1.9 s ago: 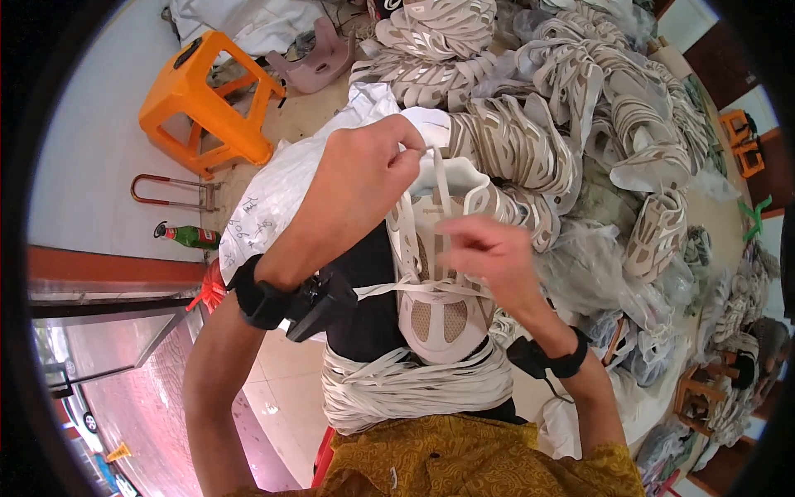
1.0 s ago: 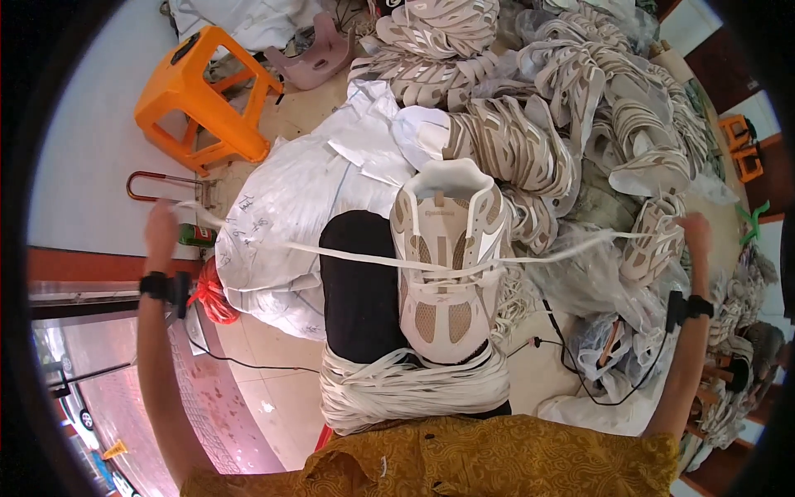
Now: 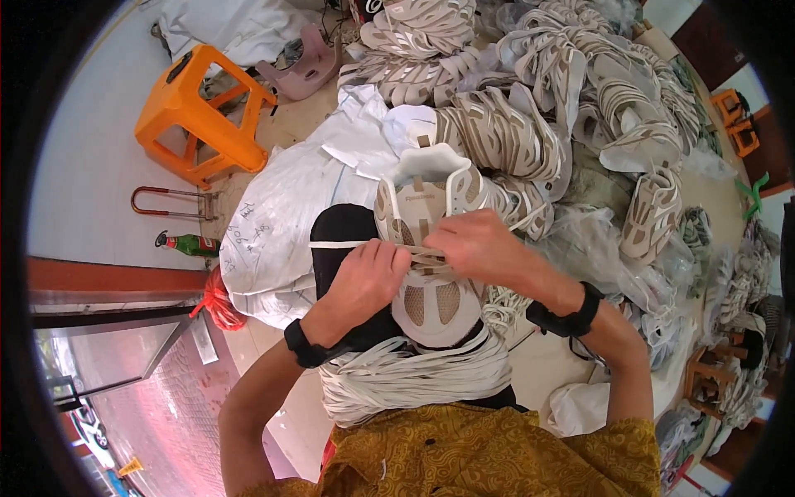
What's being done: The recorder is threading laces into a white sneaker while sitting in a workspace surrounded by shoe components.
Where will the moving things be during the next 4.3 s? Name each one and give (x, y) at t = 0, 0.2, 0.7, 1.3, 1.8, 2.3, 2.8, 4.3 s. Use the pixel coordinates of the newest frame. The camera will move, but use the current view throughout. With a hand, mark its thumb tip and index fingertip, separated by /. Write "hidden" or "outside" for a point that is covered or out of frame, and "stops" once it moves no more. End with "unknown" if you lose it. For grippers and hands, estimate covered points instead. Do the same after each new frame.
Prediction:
flat white shoelace: (426, 257) (432, 251) (426, 256) (429, 254) (422, 258) (430, 252) (430, 249) (398, 306)
left hand: (393, 270)/(398, 259) (389, 264)/(394, 251) (378, 248)/(373, 243) (267, 220)/(269, 216) (372, 249)/(376, 241) (342, 240)/(350, 227) (236, 199)/(249, 184) (59, 306)/(58, 295)
right hand: (450, 247)/(444, 244) (480, 223)/(478, 221) (463, 268)/(468, 263) (486, 253)/(484, 246) (452, 250)/(446, 247) (485, 236)/(486, 236) (533, 204)/(531, 202) (758, 168)/(752, 157)

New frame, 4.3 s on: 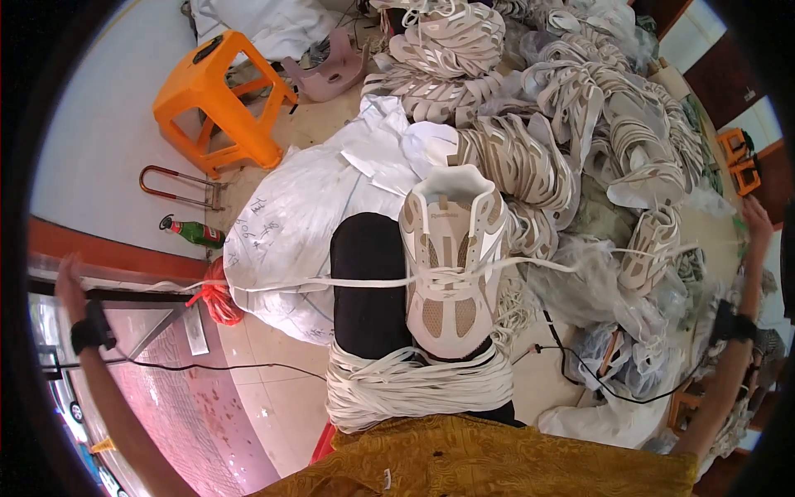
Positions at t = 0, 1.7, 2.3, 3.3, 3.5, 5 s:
flat white shoelace: (446, 278) (456, 275) (453, 279) (438, 272) (439, 256) (443, 267)
left hand: (68, 262)/(69, 252) (436, 266)/(431, 265) (454, 255)/(454, 254) (398, 214)/(408, 216) (271, 157)/(283, 157) (421, 262)/(421, 257)
right hand: (755, 204)/(750, 195) (482, 269)/(481, 263) (472, 271)/(479, 272) (429, 278)/(433, 267) (531, 230)/(533, 244) (460, 264)/(452, 247)

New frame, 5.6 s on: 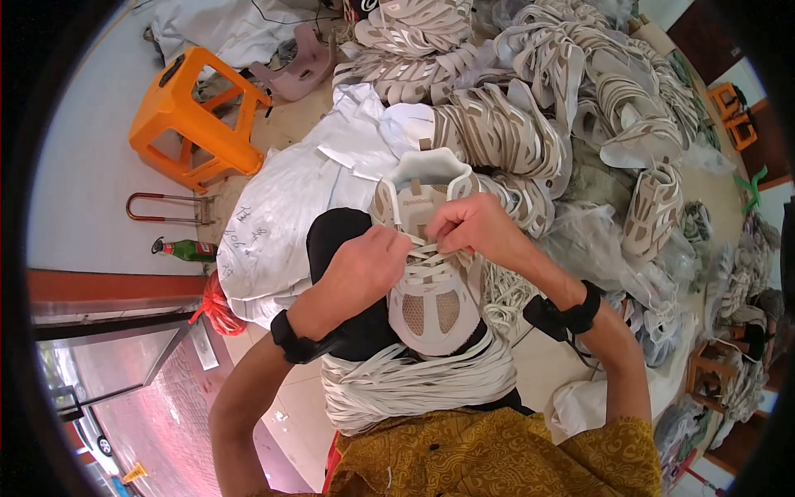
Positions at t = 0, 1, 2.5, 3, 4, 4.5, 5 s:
flat white shoelace: (427, 258) (432, 255) (419, 256) (425, 255) (421, 254) (397, 251) (417, 260)
left hand: (397, 255)/(396, 251) (391, 240)/(398, 226) (311, 223)/(313, 219) (313, 223)/(318, 218) (172, 189)/(185, 177) (80, 295)/(86, 286) (225, 216)/(232, 207)
right hand: (447, 246)/(435, 237) (480, 242)/(472, 231) (454, 259)/(453, 250) (451, 258)/(443, 245) (638, 182)/(625, 162) (763, 204)/(760, 194) (601, 173)/(592, 165)

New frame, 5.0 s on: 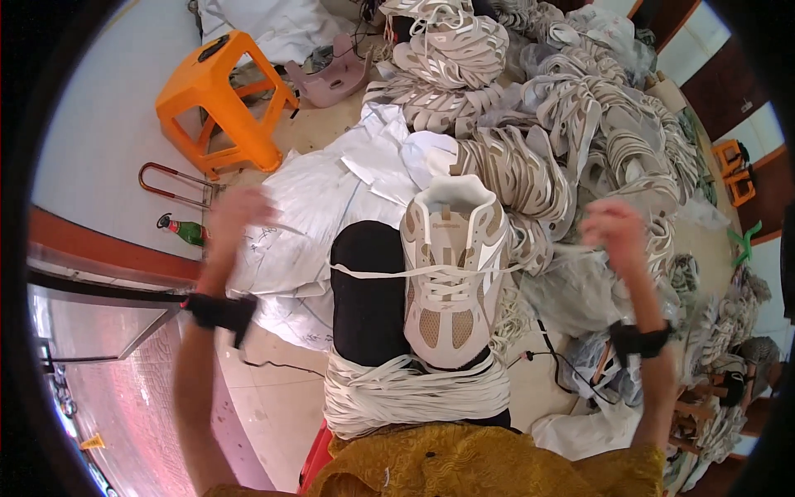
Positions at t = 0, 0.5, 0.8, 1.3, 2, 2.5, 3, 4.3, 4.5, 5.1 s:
beige and white sneaker upper: (452, 270) (459, 267) (456, 268) (451, 268) (440, 269) (437, 270) (435, 272) (450, 269) stops
flat white shoelace: (445, 276) (439, 275) (439, 277) (447, 282) (452, 286) (453, 290) (444, 288) (447, 268) (450, 264) (455, 270)
left hand: (257, 199)/(264, 192) (418, 256)/(417, 252) (417, 262)/(420, 252) (418, 271)/(418, 261) (452, 255)/(451, 252) (461, 257)/(458, 254) (464, 262)/(466, 262) (195, 176)/(197, 178) (164, 203)/(166, 209) (413, 275)/(429, 261)
right hand: (612, 222)/(605, 214) (451, 273)/(446, 269) (450, 274)/(444, 272) (485, 267)/(479, 265) (480, 269)/(486, 271) (481, 270)/(485, 269) (475, 279)/(480, 277) (647, 203)/(639, 205) (687, 223)/(681, 220) (510, 232)/(503, 218)

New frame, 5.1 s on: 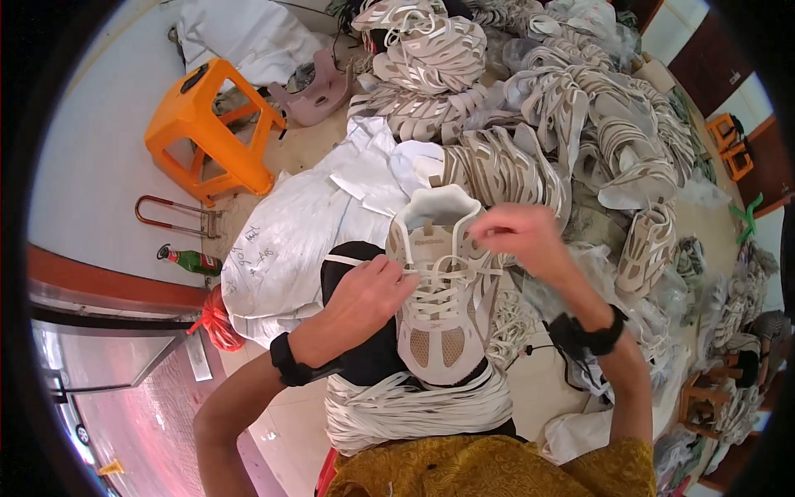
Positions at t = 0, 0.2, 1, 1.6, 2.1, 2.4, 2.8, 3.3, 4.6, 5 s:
left hand: (395, 295)/(409, 280) (403, 293)/(410, 283) (398, 294)/(400, 287) (395, 293)/(399, 282) (388, 276)/(387, 260) (358, 256)/(355, 255) (293, 253)/(295, 252) (402, 285)/(409, 274) (391, 265)/(391, 253) (391, 270)/(389, 255)
right hand: (489, 243)/(479, 230) (445, 255)/(437, 245) (452, 269)/(449, 265) (480, 255)/(483, 251) (468, 285)/(459, 275) (472, 287)/(473, 279) (483, 273)/(486, 266) (472, 280)/(465, 274) (458, 284)/(449, 280) (449, 282)/(437, 275)

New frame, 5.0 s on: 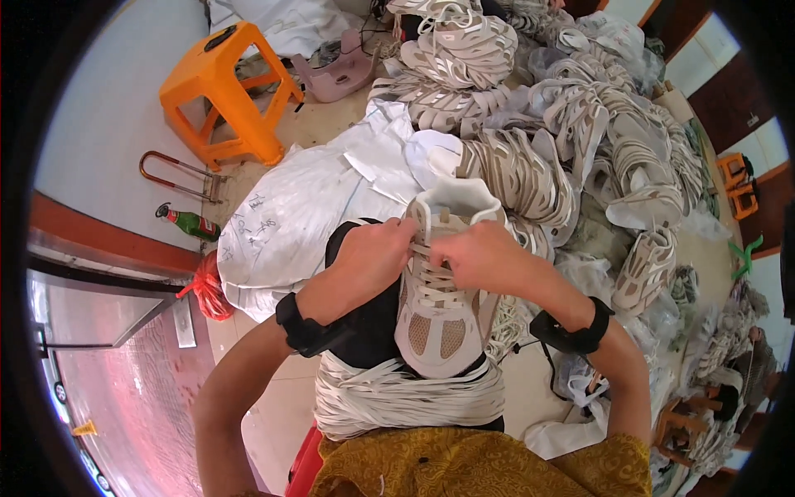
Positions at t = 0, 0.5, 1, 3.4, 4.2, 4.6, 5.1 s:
flat white shoelace: (434, 275) (436, 269) (439, 271) (445, 274) (444, 276) (439, 274) (450, 280)
left hand: (402, 252)/(403, 235) (402, 249)/(399, 235) (401, 247)/(399, 237) (257, 77)/(287, 78) (428, 227)/(435, 217) (406, 237)/(412, 227) (198, 88)/(213, 86)
right hand: (461, 270)/(449, 262) (462, 266)/(465, 263) (477, 286)/(479, 282) (485, 217)/(480, 161) (498, 235)/(490, 216) (476, 252)/(475, 251) (709, 187)/(700, 172)

